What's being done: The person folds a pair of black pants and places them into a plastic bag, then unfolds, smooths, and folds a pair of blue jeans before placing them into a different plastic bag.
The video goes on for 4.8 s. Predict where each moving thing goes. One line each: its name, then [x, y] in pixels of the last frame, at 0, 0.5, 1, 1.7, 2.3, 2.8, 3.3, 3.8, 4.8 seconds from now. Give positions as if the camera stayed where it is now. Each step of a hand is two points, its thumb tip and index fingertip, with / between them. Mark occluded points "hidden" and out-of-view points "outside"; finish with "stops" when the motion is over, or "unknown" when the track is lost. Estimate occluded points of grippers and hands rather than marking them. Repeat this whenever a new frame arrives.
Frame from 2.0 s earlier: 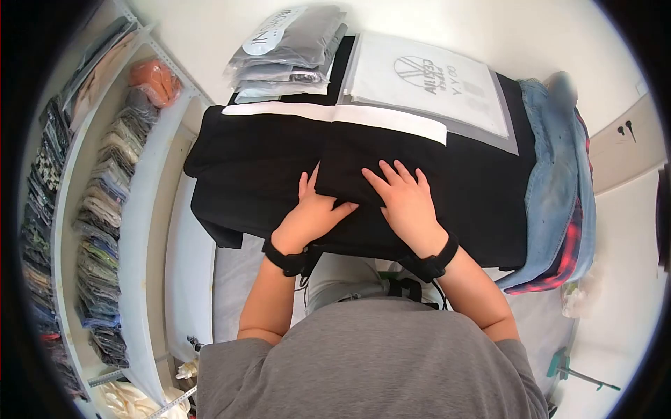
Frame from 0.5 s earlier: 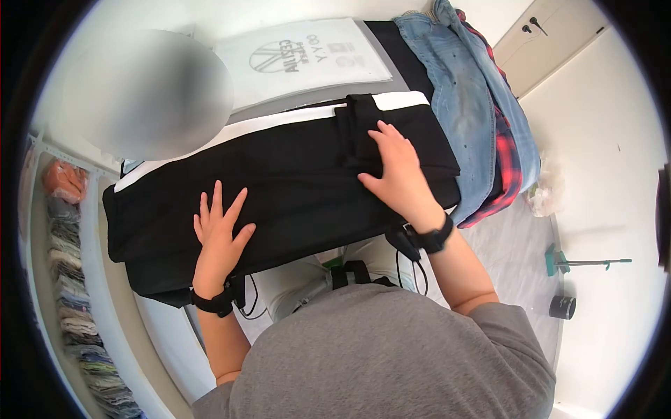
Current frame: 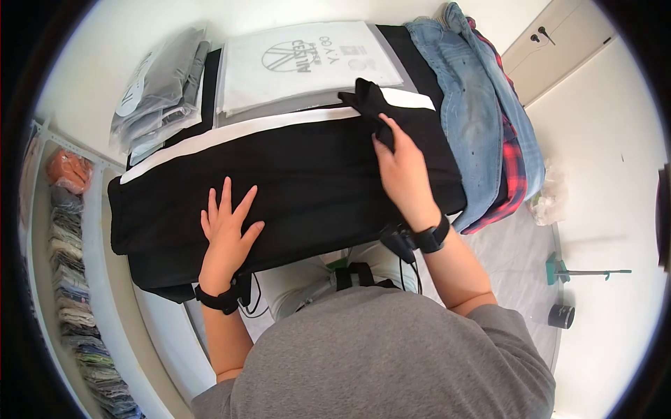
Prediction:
black pants with white stripe: [283, 168] [284, 170] [279, 170] [214, 181] [194, 187] [191, 191] [193, 191] [190, 193] [230, 165]
left hand: [256, 227]/[253, 191] [258, 226]/[255, 190] [256, 226]/[253, 190] [258, 226]/[251, 192] [178, 214]/[187, 199] [191, 224]/[185, 207] [189, 225]/[185, 208] [169, 227]/[167, 214] [255, 210]/[240, 175]
right hand: [374, 150]/[383, 122] [331, 185]/[332, 152] [454, 169]/[445, 162] [304, 168]/[288, 117] [293, 203]/[271, 154] [292, 192]/[256, 181] [295, 192]/[262, 178] [252, 239]/[219, 210] [263, 245]/[253, 223]

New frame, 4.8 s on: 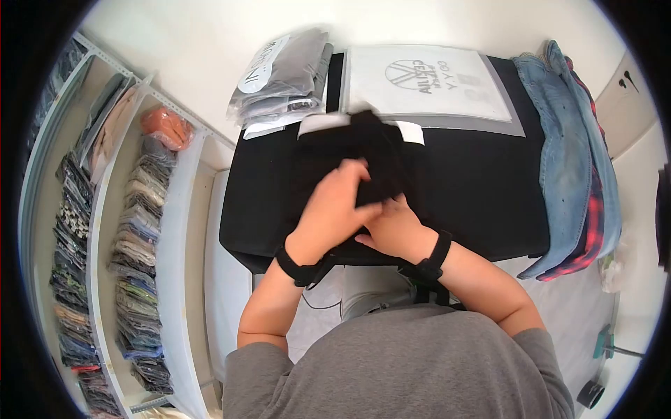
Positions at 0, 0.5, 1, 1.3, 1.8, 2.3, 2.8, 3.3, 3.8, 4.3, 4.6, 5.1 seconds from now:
black pants with white stripe: [356, 162] [362, 172] [360, 170] [367, 172] [363, 167] [409, 166] [513, 211] [514, 209] [572, 240] [554, 207] [456, 168] [454, 179]
frosted plastic zip bag: [425, 84] [425, 84] [425, 84] [425, 84] [425, 84] [425, 84] [427, 82] [432, 83] [453, 116] [455, 131] [465, 105] [465, 105]
left hand: [375, 207]/[368, 173] [326, 226]/[346, 196] [333, 226]/[355, 201] [353, 234]/[360, 192] [390, 225]/[401, 186] [387, 215]/[393, 177] [345, 106]/[346, 103] [361, 113]/[359, 114] [381, 131]/[396, 117] [422, 204]/[422, 196] [414, 257]/[423, 246] [402, 174]/[392, 171]
right hand: [366, 242]/[361, 219] [390, 143]/[406, 148] [379, 135]/[399, 132] [406, 149]/[431, 140] [400, 157]/[392, 165] [445, 173]/[434, 167] [545, 239]/[533, 233] [549, 239]/[536, 230] [600, 262]/[589, 246] [600, 225]/[582, 209] [499, 170]/[487, 173] [495, 178]/[486, 177]

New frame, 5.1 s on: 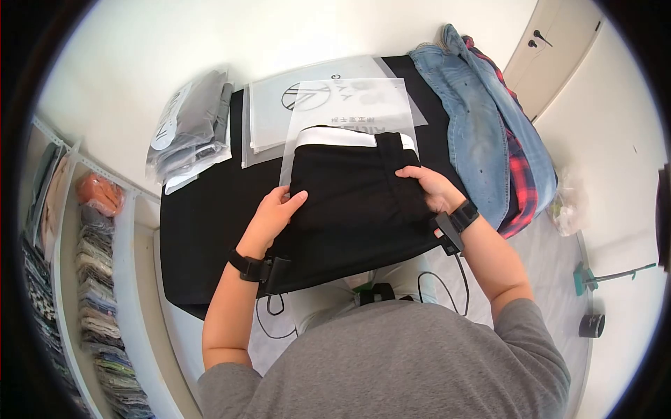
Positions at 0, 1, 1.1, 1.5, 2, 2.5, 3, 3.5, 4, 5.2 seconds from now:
black pants with white stripe: [356, 186] [525, 201] [526, 202] [517, 215] [433, 238] [414, 240] [418, 221] [422, 202] [421, 208] [415, 193]
frosted plastic zip bag: [349, 117] [357, 154] [362, 149] [375, 149] [371, 141] [375, 142] [365, 147] [361, 148] [361, 148] [344, 147]
left hand: [304, 196]/[297, 195] [311, 213]/[309, 211] [317, 206]/[312, 206] [342, 202]/[342, 204] [348, 203]/[362, 194] [339, 203]/[366, 171] [348, 205]/[373, 176] [345, 212]/[373, 176] [341, 213]/[372, 180] [351, 209]/[357, 178]
right hand: [398, 173]/[389, 175] [568, 223]/[552, 212] [569, 224]/[552, 213] [558, 238]/[550, 220] [484, 241]/[471, 216] [458, 238]/[440, 238] [467, 225]/[452, 224] [465, 215]/[456, 202] [402, 252]/[386, 218] [382, 211]/[374, 187]

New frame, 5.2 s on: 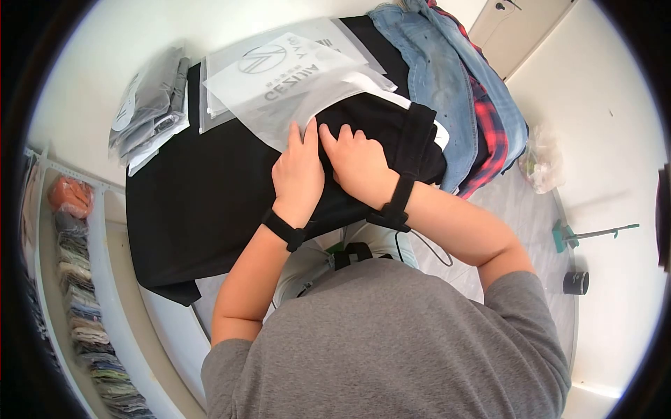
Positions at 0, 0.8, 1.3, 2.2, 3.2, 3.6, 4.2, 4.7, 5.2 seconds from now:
black pants with white stripe: [372, 131] [371, 135] [365, 132] [328, 124] [303, 121] [288, 114] [275, 91] [271, 94] [268, 95]
frosted plastic zip bag: [294, 89] [293, 85] [290, 80] [275, 79] [266, 87] [268, 92] [266, 85] [263, 86] [260, 90]
left hand: [307, 154]/[309, 120] [307, 157]/[316, 119] [306, 157]/[322, 123] [281, 169]/[299, 127] [270, 177]/[254, 150] [273, 177]/[261, 148] [280, 176]/[273, 144] [296, 177]/[286, 154] [336, 175]/[323, 153]
right hand: [340, 153]/[329, 128] [378, 110]/[385, 98] [388, 104]/[392, 111] [351, 102]/[342, 101] [332, 102]/[329, 104] [319, 144]/[289, 130] [268, 104]/[260, 83] [301, 91]/[305, 76] [285, 73]/[277, 74]

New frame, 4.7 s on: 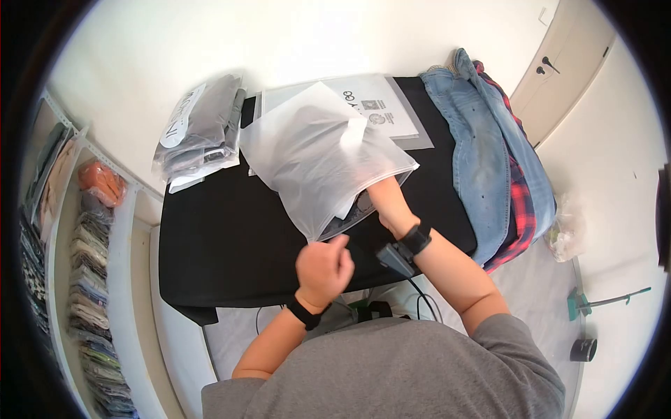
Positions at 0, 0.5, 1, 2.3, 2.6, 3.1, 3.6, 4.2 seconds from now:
black pants with white stripe: [330, 162] [325, 160] [336, 158] [333, 179] [327, 181] [327, 183] [325, 181] [316, 194]
frosted plastic zip bag: [325, 157] [319, 155] [341, 158] [339, 190] [334, 192] [331, 195] [325, 195] [322, 219]
left hand: [342, 248]/[338, 226] [377, 249]/[369, 227] [362, 254]/[359, 250] [328, 281]/[343, 249] [327, 289]/[341, 257] [318, 284]/[320, 257] [325, 293]/[338, 272] [233, 297]/[237, 268]
right hand: [358, 165]/[363, 148] [343, 140]/[335, 138] [359, 156]/[349, 150] [317, 189]/[319, 168] [316, 191]/[316, 167] [321, 194]/[318, 163] [293, 189]/[281, 174] [429, 264]/[412, 262]

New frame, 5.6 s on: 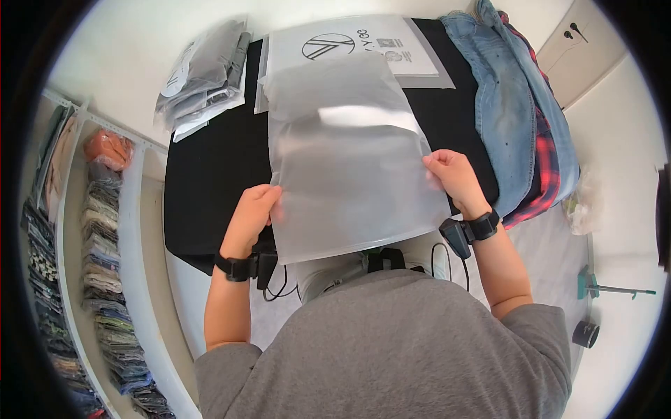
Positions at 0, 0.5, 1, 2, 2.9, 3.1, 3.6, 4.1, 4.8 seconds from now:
black pants with white stripe: [344, 136] [346, 139] [340, 146] [326, 144] stops
frosted plastic zip bag: [351, 168] [350, 164] [341, 145] [320, 143] [321, 143] [322, 142] [326, 142] [324, 138] [333, 141]
left hand: [279, 188]/[281, 209] [278, 213]/[298, 183] [259, 180]/[268, 200] [291, 175]/[283, 134] [318, 170]/[319, 137] [317, 169]/[319, 139] [303, 155]/[316, 122] [309, 153]/[316, 122] [307, 133]/[309, 105]
right hand: [423, 161]/[424, 169] [438, 182]/[413, 160] [425, 153]/[417, 165] [342, 163]/[335, 135] [347, 159]/[335, 135] [347, 160]/[336, 136] [357, 139]/[333, 127] [356, 139]/[334, 128] [399, 104]/[399, 109]

